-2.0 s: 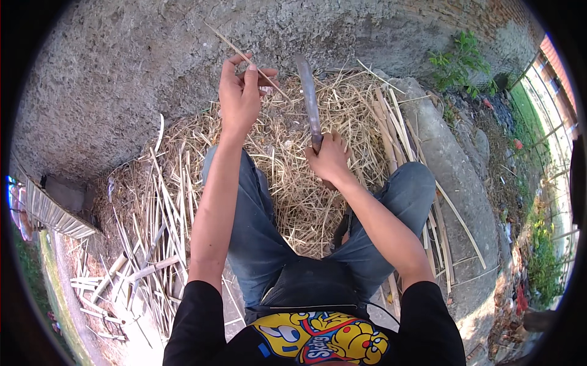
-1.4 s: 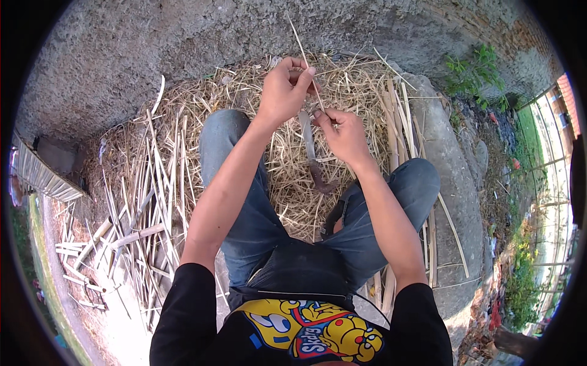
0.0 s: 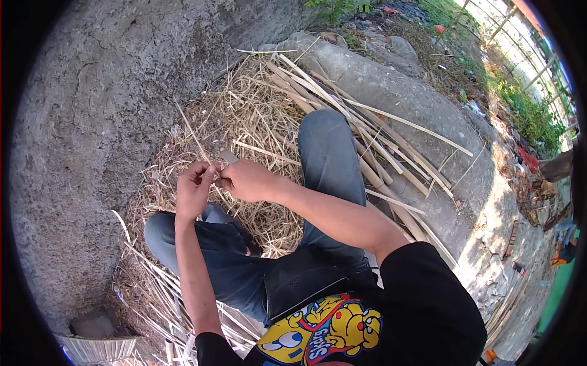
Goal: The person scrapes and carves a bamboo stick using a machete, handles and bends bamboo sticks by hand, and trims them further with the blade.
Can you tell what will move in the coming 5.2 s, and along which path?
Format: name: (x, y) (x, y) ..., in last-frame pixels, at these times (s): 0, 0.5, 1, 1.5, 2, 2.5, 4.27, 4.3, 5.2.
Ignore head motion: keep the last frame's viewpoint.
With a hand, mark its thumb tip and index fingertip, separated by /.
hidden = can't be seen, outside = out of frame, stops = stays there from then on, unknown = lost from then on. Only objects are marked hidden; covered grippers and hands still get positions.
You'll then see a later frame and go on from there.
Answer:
thin bamboo stick: (196, 140) (312, 52) (355, 101) (352, 79) (323, 91) (338, 46) (230, 74) (235, 72) (349, 24)
long thin bamboo stick: hidden hidden hidden (207, 118) (211, 97) (193, 64) (260, 110) (262, 107) (262, 93)
left hand: (212, 166)/(217, 166) (177, 107)/(177, 109) (216, 124)/(216, 124) (205, 142)/(199, 140) (192, 136)/(194, 141) (162, 136)/(165, 147) (227, 147)/(224, 147) (228, 147)/(225, 146) (163, 168)/(162, 167)
right hand: (222, 183)/(231, 183) (295, 89)/(284, 104) (358, 90)/(344, 103) (348, 87)/(340, 101) (318, 90)/(310, 104) (295, 95)/(289, 98) (232, 132)/(238, 138) (235, 126)/(240, 132) (304, 56)/(293, 57)

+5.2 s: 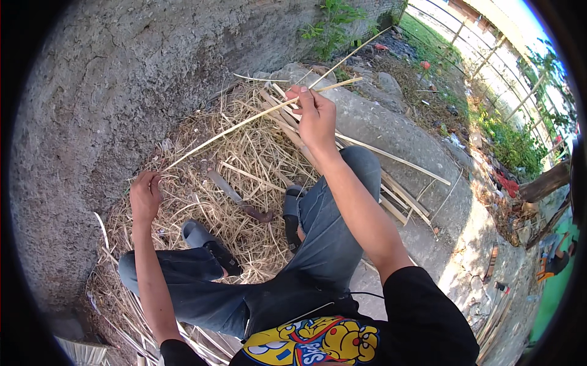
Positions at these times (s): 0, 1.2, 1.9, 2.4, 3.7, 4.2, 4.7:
thin bamboo stick: (344, 60) (350, 58) (292, 65) (251, 65) (201, 89) (198, 95) (198, 90)
long thin bamboo stick: (260, 115) (261, 115) (268, 119) (226, 157) (207, 151) stops
left hand: (155, 174)/(155, 173) (142, 179)/(143, 177) (147, 190)/(137, 168) unknown
right hand: (302, 86)/(291, 86) (305, 88)/(296, 89) (266, 107)/(261, 105) (236, 111)/(231, 109) (198, 126)/(195, 122) (197, 129)/(194, 125) (197, 123)/(194, 122)

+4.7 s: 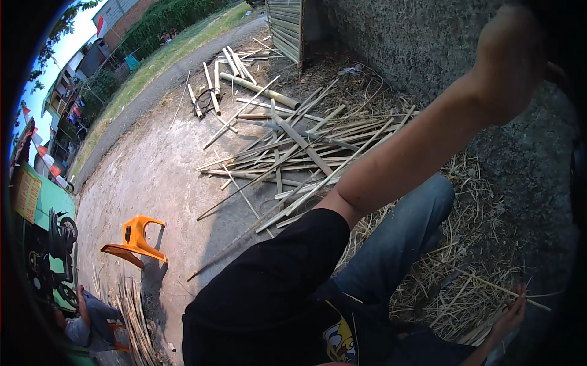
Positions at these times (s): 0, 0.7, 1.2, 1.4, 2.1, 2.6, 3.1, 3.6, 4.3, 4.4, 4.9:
machete with wooden handle: (443, 284) (443, 284) (443, 284) (443, 284) (439, 284) (506, 276) (504, 243) (501, 237) (479, 235) (464, 235) (453, 252)
thin bamboo stick: (541, 296) (546, 301) (530, 306) (507, 276) hidden hidden hidden hidden hidden hidden hidden
long thin bamboo stick: (504, 289) (516, 299) (522, 233) (527, 198) (508, 188) (491, 203) (472, 252) (482, 253) (476, 256) (478, 256) (480, 248)
right hand: (524, 293)/(524, 282) (518, 298)/(519, 286) (512, 305)/(508, 298) (490, 302)/(484, 309) (417, 298)/(423, 300) (492, 276)/(484, 282) (476, 260)/(469, 272) (473, 253)/(472, 268) (458, 284)/(466, 294) (452, 286)/(461, 296) (455, 293)/(464, 300)

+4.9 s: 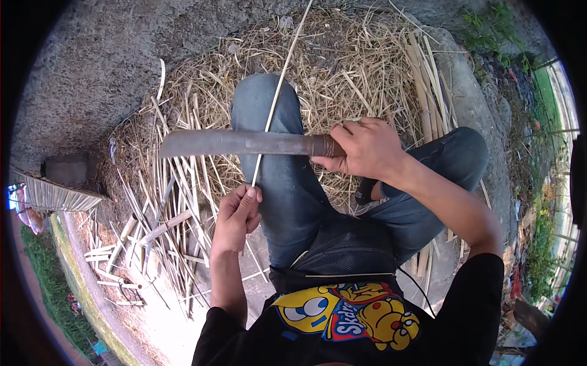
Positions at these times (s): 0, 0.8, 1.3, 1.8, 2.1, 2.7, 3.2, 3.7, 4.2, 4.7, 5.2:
machete with wooden handle: (261, 144) (313, 35) (258, 139) (243, 133) (243, 154) (254, 121) (247, 147) (272, 60) (272, 61) (290, 42) outside
long thin bamboo stick: (279, 91) (284, 97) (285, 83) (281, 79) (282, 75) (279, 80) (282, 75) (280, 84) (273, 85) (267, 100) (261, 118)
left hand: (251, 188)/(258, 200) (250, 203)/(257, 212) (254, 194)/(262, 197) (259, 189)/(267, 192) (258, 187)/(265, 190) (256, 188)/(263, 190) (258, 185)/(266, 187) (255, 196)/(263, 198) (253, 200)/(264, 208) (254, 205)/(259, 211) (244, 226)/(251, 233)
right hand: (321, 150)/(345, 128) (347, 86)/(373, 83) (318, 144)/(338, 117) (311, 142)/(330, 117) (308, 152)/(331, 128) (321, 128)/(344, 107) (314, 148)/(336, 124) (333, 99)/(359, 93) (333, 102)/(359, 90) (336, 83)/(363, 80) (359, 29)/(379, 46)

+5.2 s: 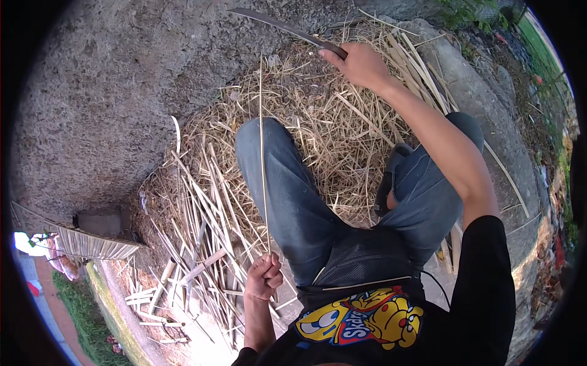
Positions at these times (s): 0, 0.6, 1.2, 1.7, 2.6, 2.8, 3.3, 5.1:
machete with wooden handle: (295, 32) outside outside (310, 28) (312, 20) (310, 22) (312, 18) (291, 34)
long thin bamboo stick: (262, 160) outside outside outside (320, 43) (306, 42) (310, 50) (296, 89)
left hand: (265, 255)/(272, 260) (318, 110)/(336, 119) outside unknown
right hand: (321, 58)/(346, 66) (343, 56)/(352, 58) (336, 95)/(357, 84) (334, 87)/(348, 61) (344, 87)/(352, 85) (349, 92)/(359, 89) (348, 93)/(358, 91) (364, 68)/(363, 35)

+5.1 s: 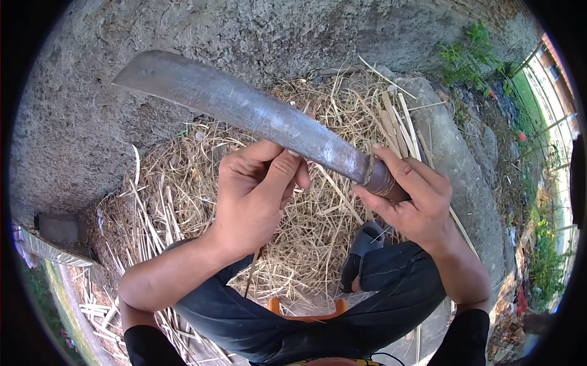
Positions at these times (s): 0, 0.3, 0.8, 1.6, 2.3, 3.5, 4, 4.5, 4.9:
machete with wooden handle: (271, 122) (314, 79) (256, 145) (252, 133) (365, 67) (256, 158) (313, 79) (297, 92) (258, 157)
long thin bamboo stick: (261, 245) (273, 209) (267, 205) (259, 213) (253, 217) (255, 219) stops
left hand: (294, 144)/(308, 120) (295, 158)/(305, 132) (288, 162)/(304, 148) (281, 164)/(293, 157) (273, 179)/(281, 169) (274, 178)/(286, 180) (271, 180)/(288, 173) (277, 182)/(295, 180) (278, 184)/(293, 180)
right hand: (359, 198)/(374, 151) (380, 179)/(404, 138) (360, 194)/(369, 154) (362, 202)/(382, 159) (400, 170)/(422, 135) (360, 208)/(368, 171) (392, 183)/(416, 146) (379, 191)/(397, 153) (368, 210)/(378, 172)

